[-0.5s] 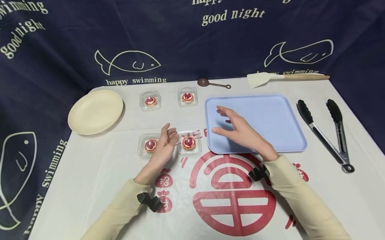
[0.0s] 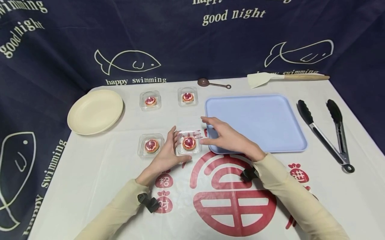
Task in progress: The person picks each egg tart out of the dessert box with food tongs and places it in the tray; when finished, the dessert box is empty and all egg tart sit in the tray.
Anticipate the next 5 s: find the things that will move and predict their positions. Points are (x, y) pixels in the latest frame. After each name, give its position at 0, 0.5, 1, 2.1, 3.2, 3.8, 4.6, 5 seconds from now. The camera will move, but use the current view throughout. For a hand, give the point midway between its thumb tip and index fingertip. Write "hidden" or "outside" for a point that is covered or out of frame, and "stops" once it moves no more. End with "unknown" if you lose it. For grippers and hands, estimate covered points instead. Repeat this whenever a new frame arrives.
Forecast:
left hand: (187, 142) (187, 141) (188, 141) (189, 140) (189, 142) (188, 136) (184, 133) (188, 146)
right hand: (204, 129) (193, 139) (193, 142) (194, 141) (195, 141) (197, 132) (199, 136) (198, 140)

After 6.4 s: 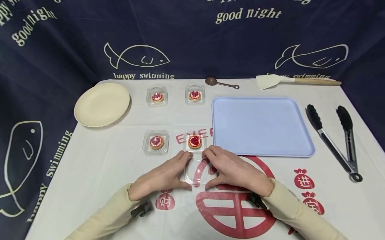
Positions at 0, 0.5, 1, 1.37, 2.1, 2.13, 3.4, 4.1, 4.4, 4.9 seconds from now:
left hand: (197, 173) (193, 170) (164, 138) (150, 137) (154, 141) stops
right hand: (208, 175) (209, 168) (203, 149) (194, 141) (171, 133) (170, 133) (165, 143) stops

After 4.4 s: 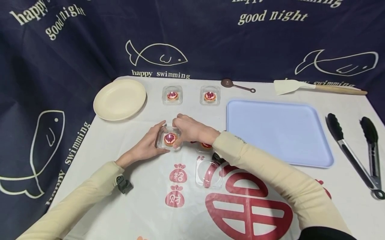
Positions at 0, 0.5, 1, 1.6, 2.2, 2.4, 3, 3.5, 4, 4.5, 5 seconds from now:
clear plastic dome lid: (170, 138) (170, 138) (170, 138) (171, 136) (171, 131) (170, 132) (167, 135) (168, 155) (167, 168) (169, 169) (170, 171)
left hand: (170, 137) (170, 137) (170, 136) (171, 136) (171, 132) (171, 132) (163, 128) (165, 152) (169, 170) (170, 173) (172, 161)
right hand: (178, 140) (179, 141) (178, 141) (179, 138) (177, 125) (180, 124) (175, 135) (177, 161) (180, 174) (180, 176) (187, 148)

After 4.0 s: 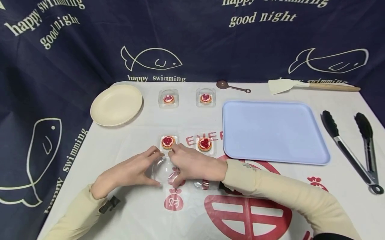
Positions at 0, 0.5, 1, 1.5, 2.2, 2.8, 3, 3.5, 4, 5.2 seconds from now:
left hand: (167, 173) (167, 175) (169, 163) (187, 112) (201, 95) (205, 97) (206, 98) (206, 97) (207, 98) (207, 102)
right hand: (177, 176) (178, 178) (183, 149) (215, 100) (216, 91) (213, 96) stops

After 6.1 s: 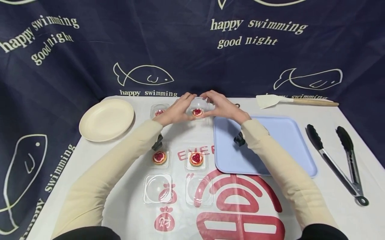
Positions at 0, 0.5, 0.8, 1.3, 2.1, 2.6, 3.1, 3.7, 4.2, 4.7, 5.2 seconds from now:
clear plastic dome lid: (199, 107) (200, 108) (197, 109) (196, 123) (198, 132) stops
left hand: (200, 106) (200, 106) (197, 105) (195, 119) (198, 132) (196, 128) (171, 109) (158, 112) (160, 111) stops
right hand: (205, 106) (207, 105) (205, 108) (202, 120) (204, 131) (205, 130) (203, 125) (196, 121) (190, 120) (172, 110) (166, 116)

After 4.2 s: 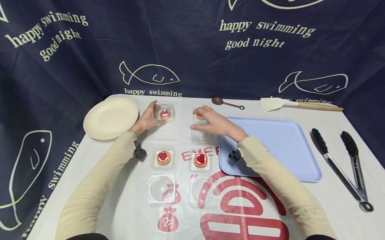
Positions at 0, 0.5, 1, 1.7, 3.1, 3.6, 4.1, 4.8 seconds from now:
right hand: (196, 120) (177, 110) (171, 116) (172, 113) (171, 111) (171, 111) (170, 111) (176, 107)

